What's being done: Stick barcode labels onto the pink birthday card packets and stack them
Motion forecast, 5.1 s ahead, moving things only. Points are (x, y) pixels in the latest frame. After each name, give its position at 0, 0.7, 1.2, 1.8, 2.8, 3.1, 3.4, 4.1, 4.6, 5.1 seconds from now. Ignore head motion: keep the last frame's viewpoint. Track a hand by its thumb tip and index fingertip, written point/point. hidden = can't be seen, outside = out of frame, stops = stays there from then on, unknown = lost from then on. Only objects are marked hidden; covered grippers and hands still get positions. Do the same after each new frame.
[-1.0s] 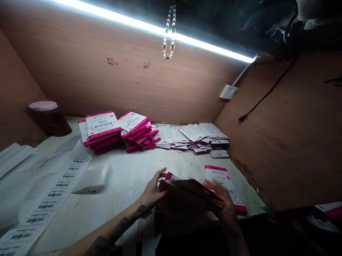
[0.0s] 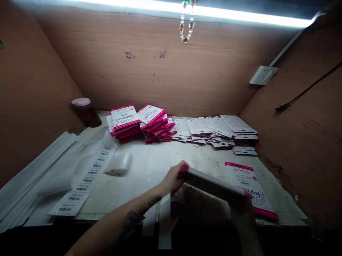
bundle of pink birthday card packets: (214, 188) (167, 180) (169, 179) (169, 181) (168, 181) (171, 182) (170, 179) (168, 181) (170, 183) (166, 182)
white paper band: (165, 217) (165, 217) (165, 205) (161, 209) (163, 209) (164, 213) (167, 191) (164, 182) (165, 183) hidden
barcode label: hidden hidden hidden hidden hidden hidden hidden hidden (136, 206) (164, 182)
left hand: (188, 178)/(188, 172) (156, 199)/(161, 182) (164, 199)/(165, 176) (161, 202)/(165, 171) (161, 200)/(167, 165) (162, 203)/(167, 167) (165, 190)/(169, 170) (164, 180)/(168, 165) stops
right hand: (224, 191)/(229, 186) (178, 170)/(182, 162) (166, 155)/(167, 153) (169, 164)/(168, 165) (168, 176)/(164, 178) (157, 239)/(160, 223) (169, 189)/(167, 192) (167, 173)/(167, 175) (145, 208)/(137, 208) (165, 178)/(167, 180)

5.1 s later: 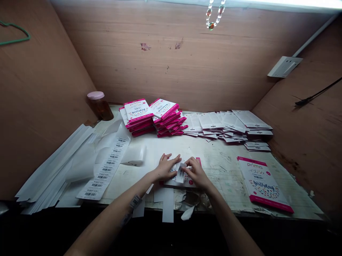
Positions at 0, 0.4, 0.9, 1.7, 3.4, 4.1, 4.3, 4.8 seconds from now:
bundle of pink birthday card packets: (182, 174) (181, 174) (182, 173) (216, 166) (290, 184) stops
bundle of pink birthday card packets: hidden hidden hidden hidden (194, 136) (224, 173) (226, 178) (224, 188)
barcode label: (181, 174) (181, 169) (183, 166) (220, 164) (288, 179) stops
left hand: (176, 174)/(181, 156) (178, 175)/(181, 156) (177, 175)/(180, 157) (206, 157)/(199, 154) unknown
right hand: (181, 170)/(183, 172) (180, 165)/(182, 165) (181, 166)/(186, 154) (233, 175)/(231, 166) (204, 144)/(197, 140) (255, 190)/(245, 178) (247, 193)/(243, 181) (238, 198)/(237, 189)

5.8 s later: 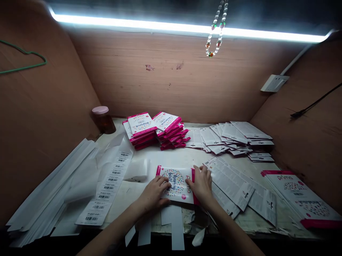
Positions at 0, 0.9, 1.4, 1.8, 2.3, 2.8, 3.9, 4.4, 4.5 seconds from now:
white paper band: (177, 224) (178, 219) (178, 215) (176, 188) (176, 184) (175, 182) hidden hidden hidden
barcode label: hidden hidden hidden hidden hidden (145, 212) (175, 172) hidden hidden
left hand: (170, 202)/(172, 187) (172, 205)/(171, 172) (174, 205)/(176, 173) (172, 185)/(177, 174) (177, 190)/(177, 168) (175, 187)/(175, 167) (175, 189)/(173, 165) (173, 185)/(173, 166) (174, 179)/(173, 167)
right hand: (188, 176)/(191, 166) (177, 177)/(174, 177) (184, 227)/(178, 229) (176, 177)/(179, 179) (177, 176)/(179, 178) (154, 210)/(149, 213) (175, 172)/(177, 164) (179, 198)/(179, 182) (180, 204)/(179, 188)

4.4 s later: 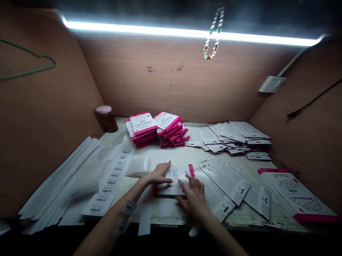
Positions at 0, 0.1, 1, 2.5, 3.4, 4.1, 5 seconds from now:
bundle of pink birthday card packets: (174, 180) (175, 181) (299, 193) stops
bundle of pink birthday card packets: (231, 186) (231, 186) (231, 186) (216, 193) (216, 191) (209, 200) (214, 193)
single pink birthday card packet: hidden hidden hidden (199, 135) (199, 135) (210, 144) (215, 180)
left hand: (173, 180)/(173, 163) (174, 175)/(173, 163) (189, 192)/(187, 186) (201, 184)/(203, 187) (201, 191)/(199, 188) (195, 200)/(191, 197) (194, 189)/(183, 180)
right hand: (178, 192)/(178, 178) (179, 198)/(178, 183) (286, 185)/(293, 175) (221, 183)/(224, 182) (249, 197)/(229, 181) (221, 154)/(215, 149) (233, 206)/(228, 188)

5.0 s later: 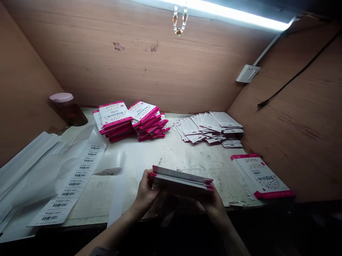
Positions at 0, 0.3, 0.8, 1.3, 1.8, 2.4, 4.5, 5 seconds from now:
bundle of pink birthday card packets: (182, 187) (181, 185) (179, 218) (151, 167) (135, 171) (131, 172) (135, 172) (137, 173)
white paper band: hidden hidden hidden hidden (142, 198) hidden (136, 170) (138, 173)
barcode label: hidden hidden hidden hidden hidden hidden (78, 241) (90, 234)
left hand: (165, 184)/(155, 175) (165, 184)/(161, 182) (151, 214)/(153, 214) (103, 191)/(101, 175) (135, 190)/(136, 174) (136, 189)/(136, 173) (139, 180)/(140, 164) (138, 182)/(139, 161)
right hand: (201, 196)/(200, 178) (195, 193)/(194, 184) (226, 200)/(204, 199) (168, 162)/(166, 157) (148, 162)/(150, 154) unknown

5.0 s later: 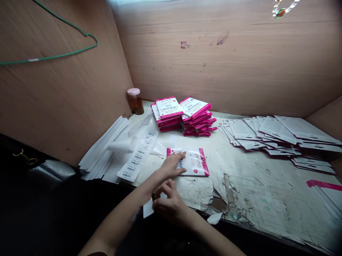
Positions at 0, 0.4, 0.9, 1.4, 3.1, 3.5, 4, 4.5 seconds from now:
bundle of pink birthday card packets: (188, 162) (186, 161) (186, 161) (186, 164) outside stops
bundle of pink birthday card packets: hidden hidden hidden hidden (272, 126) (272, 126) (274, 123) (284, 129)
barcode label: (153, 197) (187, 164) (187, 154) hidden hidden outside stops
left hand: (185, 170)/(187, 152) (183, 169)/(186, 151) (185, 170)/(184, 148) (186, 160)/(184, 150) (172, 212)/(187, 190) (208, 195)/(219, 186) unknown
right hand: (151, 206)/(152, 209) (187, 164)/(190, 165) (187, 155)/(193, 150) (194, 176)/(196, 164) (275, 186)/(282, 170) (276, 152)/(279, 145) (275, 135)/(270, 128) (304, 148)/(292, 149)

